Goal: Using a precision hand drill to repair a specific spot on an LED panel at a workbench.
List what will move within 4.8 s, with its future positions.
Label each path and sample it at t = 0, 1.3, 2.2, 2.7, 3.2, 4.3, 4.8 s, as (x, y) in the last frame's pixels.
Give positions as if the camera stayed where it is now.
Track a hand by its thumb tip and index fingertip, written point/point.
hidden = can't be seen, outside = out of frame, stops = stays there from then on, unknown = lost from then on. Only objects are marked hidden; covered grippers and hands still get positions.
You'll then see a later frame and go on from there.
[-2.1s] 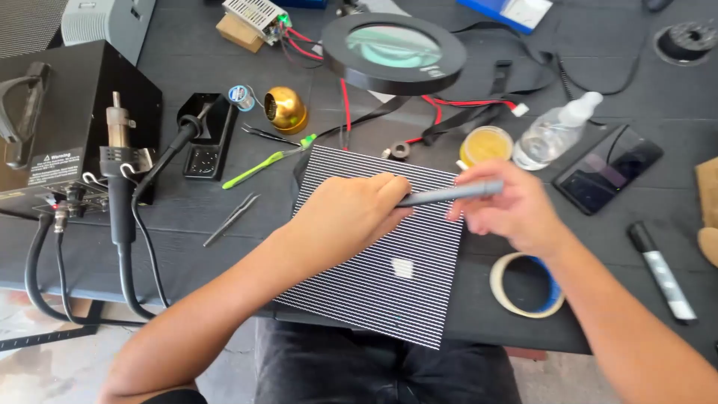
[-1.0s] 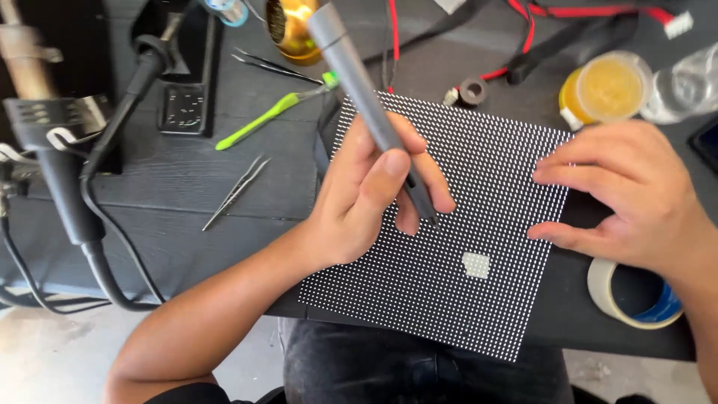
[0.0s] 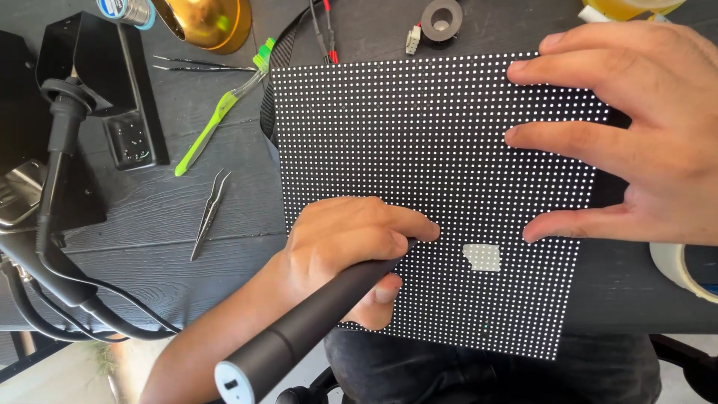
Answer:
dark gray pen-shaped precision drill: (314, 315) (339, 332) (341, 335) (334, 325) (338, 339) (300, 245) (385, 278)
left hand: (386, 282)/(396, 247) (422, 281)/(407, 261) (423, 289)/(414, 260) (417, 286)/(413, 254) (420, 295)/(416, 262) (393, 271)/(409, 230) (457, 274)/(463, 245)
right hand: (515, 245)/(515, 138) (518, 242)/(522, 137) (531, 244)/(532, 141) (533, 242)/(532, 140) (531, 239)/(532, 140) (534, 250)/(535, 150) (529, 246)/(533, 147)

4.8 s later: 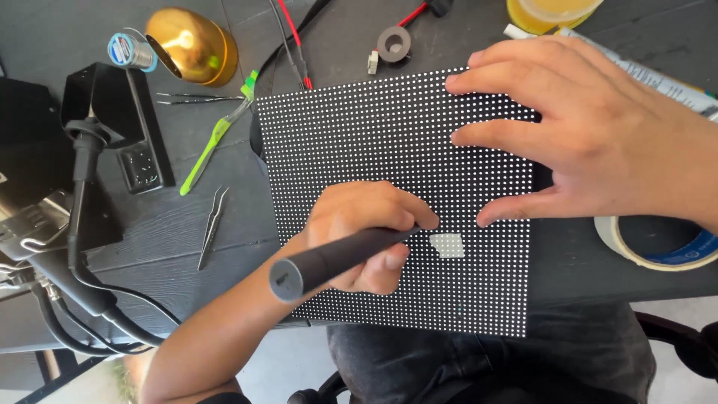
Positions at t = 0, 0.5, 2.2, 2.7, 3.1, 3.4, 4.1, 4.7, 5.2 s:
dark gray pen-shaped precision drill: (342, 255) (351, 292) (377, 239) (374, 231) (371, 235) (357, 257) (331, 282) (305, 229) (379, 155)
left hand: (397, 247)/(407, 225) (413, 259)/(412, 240) (389, 259)/(392, 254) (387, 261)/(386, 258) (380, 266)/(381, 263) (387, 263)/(408, 246) (392, 273)/(392, 250) (375, 244)/(391, 210) (440, 199)/(448, 179)

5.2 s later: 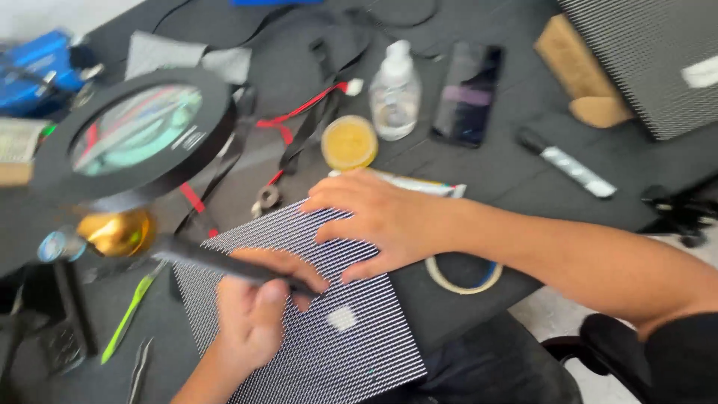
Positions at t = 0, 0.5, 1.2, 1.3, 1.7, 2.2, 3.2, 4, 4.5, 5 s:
dark gray pen-shaped precision drill: (239, 268) (249, 303) (252, 299) (255, 303) (266, 317) (281, 346) (280, 349) (274, 350) (271, 353) (269, 357)
left hand: (275, 281)/(289, 271) (285, 310)/(295, 288) (289, 304)/(299, 285) (292, 307)/(300, 287) (300, 311)/(304, 295) (318, 317)/(316, 307) (321, 318)/(317, 310) (316, 318)/(314, 307) stops
right hand: (340, 282)/(322, 243) (329, 272)/(312, 246) stops

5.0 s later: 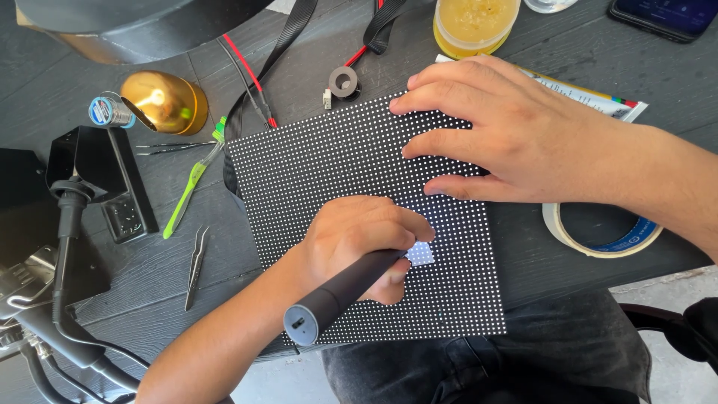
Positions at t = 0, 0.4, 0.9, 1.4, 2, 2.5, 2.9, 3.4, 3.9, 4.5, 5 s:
dark gray pen-shaped precision drill: (342, 291) (342, 296) (328, 214) (403, 263) (407, 257) (404, 276) (402, 274) (423, 279) (447, 265) (471, 266) (437, 280)
left hand: (405, 260)/(404, 243) (404, 265)/(406, 246) (400, 233)/(423, 224) (461, 257)/(468, 231) (460, 249)/(458, 228) (462, 262)/(459, 236) (461, 262)/(456, 238) (474, 258)/(471, 239) (484, 258)/(487, 239) (499, 269)/(491, 241) (475, 256)/(483, 246)
right hand: (427, 190)/(416, 152) (428, 189)/(415, 154) (431, 192)/(423, 156) (434, 190)/(431, 156) (435, 190)/(432, 156) (438, 191)/(435, 157) (439, 190)/(437, 156) (439, 191)/(438, 157) (437, 192)/(434, 161) (438, 191)/(436, 159) (434, 191)/(430, 114)

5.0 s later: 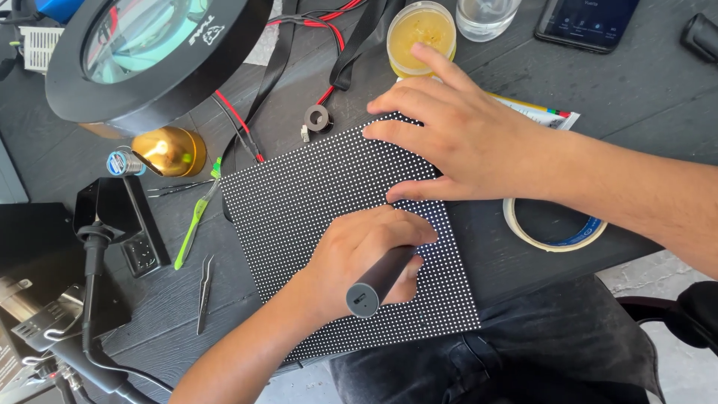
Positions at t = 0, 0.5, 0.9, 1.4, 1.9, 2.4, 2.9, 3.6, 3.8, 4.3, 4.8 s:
dark gray pen-shaped precision drill: (385, 274) (386, 270) (382, 274) (375, 279) (366, 273) (326, 171) (386, 241) (411, 283) (409, 275) stops
left hand: (416, 251)/(420, 241) (417, 248)/(419, 239) (416, 248)/(420, 241) (414, 250)/(416, 243) (409, 258)/(410, 237) (377, 206)/(394, 205) (432, 246)/(439, 224) (448, 253)/(458, 237) (451, 248)/(456, 236) (454, 253)/(462, 233) (452, 255)/(455, 237)
right hand: (388, 199)/(372, 134) (387, 197)/(370, 122) (387, 197)/(372, 123) (389, 200)/(372, 122) (389, 199)/(373, 122) (393, 195)/(371, 123) (390, 198)/(373, 123) (394, 197)/(377, 119) (394, 196)/(377, 119) (394, 196)/(379, 122) (395, 197)/(380, 126)

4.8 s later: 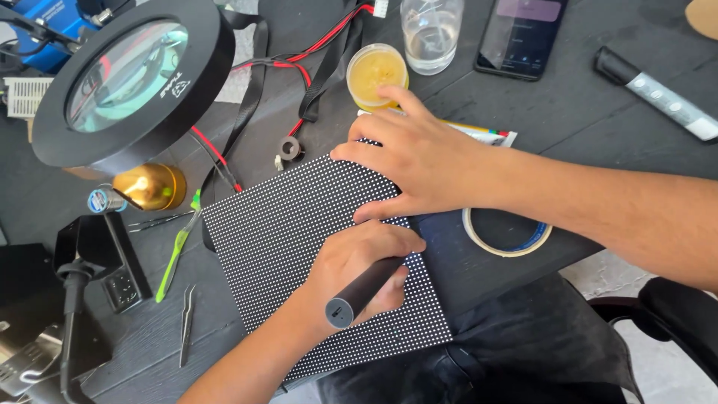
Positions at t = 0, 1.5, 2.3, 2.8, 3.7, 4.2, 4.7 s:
dark gray pen-shaped precision drill: (367, 285) (350, 287) (345, 285) (346, 289) (346, 296) (349, 296) (338, 298)
left hand: (402, 268)/(408, 252) (393, 268)/(395, 249) (389, 268)/(392, 249) (390, 270)/(392, 250) (393, 274)/(393, 255) (393, 273)/(393, 255) (387, 282)/(390, 263)

